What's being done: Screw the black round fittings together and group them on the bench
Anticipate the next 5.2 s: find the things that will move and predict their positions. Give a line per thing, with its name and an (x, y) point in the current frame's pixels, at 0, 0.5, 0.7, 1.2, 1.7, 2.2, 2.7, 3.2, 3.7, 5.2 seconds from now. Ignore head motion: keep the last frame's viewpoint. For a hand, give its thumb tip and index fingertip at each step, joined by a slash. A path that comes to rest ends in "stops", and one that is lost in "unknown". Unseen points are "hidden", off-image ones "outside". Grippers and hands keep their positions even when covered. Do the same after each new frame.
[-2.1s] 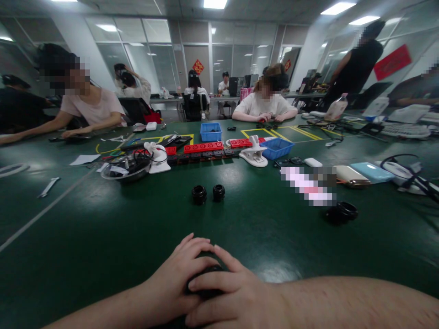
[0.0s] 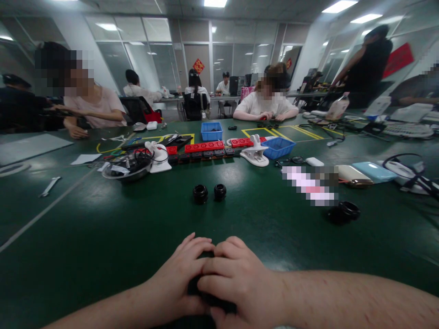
black ring nut: (217, 295) (210, 285) (211, 282) (214, 292) (214, 292) (215, 293) (216, 293) (213, 286) (211, 281) hidden
left hand: (208, 311)/(224, 267) (212, 305)/(222, 262) (212, 302)/(223, 257) (204, 304)/(224, 265) (212, 310)/(223, 276) (208, 306)/(222, 267) (206, 304)/(226, 264) (215, 315)/(227, 263) (211, 305)/(224, 268) (211, 303)/(224, 266)
right hand: (210, 313)/(205, 295) outside/(211, 328) outside (202, 323)/(204, 286) outside/(201, 317) outside outside/(200, 275) (210, 315)/(202, 307) outside/(212, 326) outside

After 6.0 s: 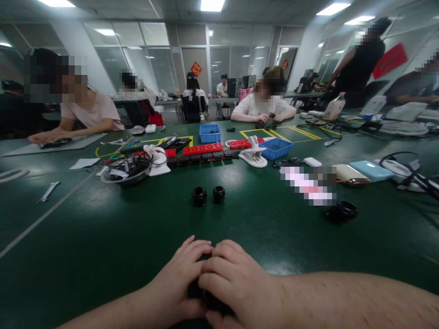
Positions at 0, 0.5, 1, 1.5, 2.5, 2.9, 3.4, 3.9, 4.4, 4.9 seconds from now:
black round threaded fitting: (198, 291) (195, 289) (201, 290) (195, 289) (202, 289) (198, 289) (195, 288) (213, 291) (217, 298) (220, 290)
black ring nut: (214, 299) (215, 297) (217, 296) (217, 295) (217, 293) (215, 297) (214, 290) (214, 283) (228, 285) (228, 281)
left hand: (202, 305)/(224, 266) (209, 306)/(223, 266) (206, 308)/(224, 262) (210, 314)/(224, 266) (208, 307)/(224, 260) (206, 304)/(226, 265) (215, 318)/(225, 259) outside/(210, 239) outside/(245, 306) (220, 327)/(226, 289)
right hand: (205, 317)/(203, 290) outside/(211, 323) outside/(199, 276) (209, 312)/(204, 303) outside/(196, 275) (206, 316)/(202, 288) outside/(200, 311) (228, 260)/(213, 242) (231, 319)/(215, 285) (228, 324)/(213, 287)

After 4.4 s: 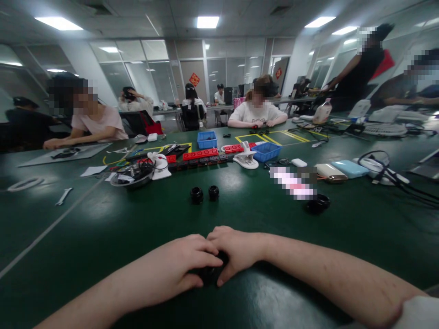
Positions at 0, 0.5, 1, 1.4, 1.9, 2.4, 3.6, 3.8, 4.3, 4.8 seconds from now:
black round threaded fitting: (211, 271) (213, 267) (213, 263) (211, 269) (216, 263) (212, 268) (212, 266) (212, 272) (213, 268) (213, 274)
left hand: (198, 286)/(229, 268) (211, 287)/(217, 262) (232, 291)/(211, 242) (201, 290)/(223, 273) (222, 280)/(209, 254) (202, 264)/(222, 262) (199, 264)/(225, 275) (204, 271)/(224, 271) (213, 274)/(204, 264) (213, 281)/(224, 263)
right hand: (221, 287)/(209, 262) (219, 291)/(207, 265) (219, 284)/(196, 264) (221, 285)/(210, 268) (219, 288)/(206, 264) (221, 285)/(205, 267) (221, 285)/(209, 264) (221, 283)/(213, 263) (219, 288)/(212, 263) (220, 285)/(206, 263)

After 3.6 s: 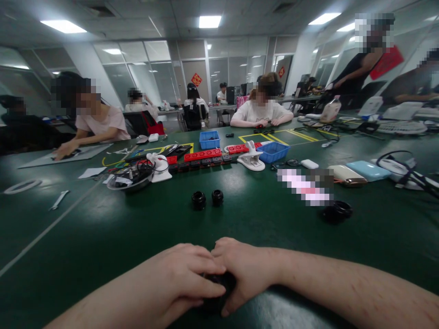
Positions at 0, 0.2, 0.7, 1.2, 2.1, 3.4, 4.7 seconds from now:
black round threaded fitting: (217, 290) (216, 296) (217, 289) (218, 299) (217, 292) stops
left hand: (202, 293)/(235, 312) (207, 301)/(233, 303) (217, 300)/(208, 286) (218, 316)/(232, 291) (217, 299)/(212, 280) (217, 316)/(231, 281) (219, 307)/(221, 282)

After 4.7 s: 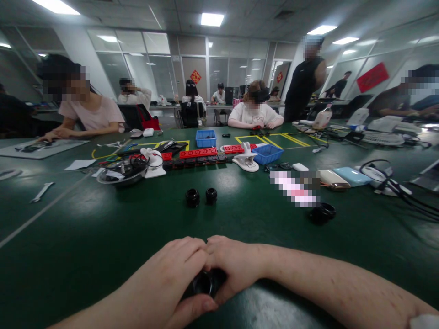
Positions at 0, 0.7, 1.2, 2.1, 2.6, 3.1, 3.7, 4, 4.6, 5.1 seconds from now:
left hand: (208, 299)/(212, 276) (189, 300)/(214, 284) (205, 304)/(199, 282) (192, 298)/(232, 312) (199, 311)/(214, 283) outside/(222, 265) (195, 304)/(217, 287) (205, 303)/(200, 282) (195, 301)/(222, 295) (189, 301)/(222, 299)

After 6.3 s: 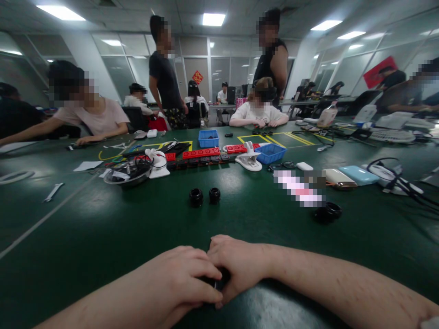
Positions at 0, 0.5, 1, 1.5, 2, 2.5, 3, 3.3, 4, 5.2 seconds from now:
black round threaded fitting: (215, 284) (215, 288) (214, 286) (214, 283) (213, 287) (207, 287) (203, 288) (199, 287) (207, 282) (200, 270)
black ring nut: (224, 277) (224, 277) (224, 277) (224, 277) (224, 276) (223, 271) (210, 284) (210, 284) (224, 235) (236, 240)
left hand: (194, 293)/(231, 313) (203, 300)/(221, 285) (227, 311)/(216, 272) (190, 299)/(228, 308) (201, 308)/(219, 286) (199, 313)/(207, 252) (209, 310)/(211, 260) (208, 305)/(210, 268) (211, 314)/(211, 259) (200, 285)/(205, 259)
right hand: (219, 305)/(209, 284) (218, 314)/(209, 284) (219, 308)/(210, 282) (218, 304)/(211, 283) (219, 304)/(207, 281) (223, 313)/(201, 256) outside/(192, 266) (195, 323)/(191, 274) (219, 245)/(215, 221) (238, 247)/(237, 241)

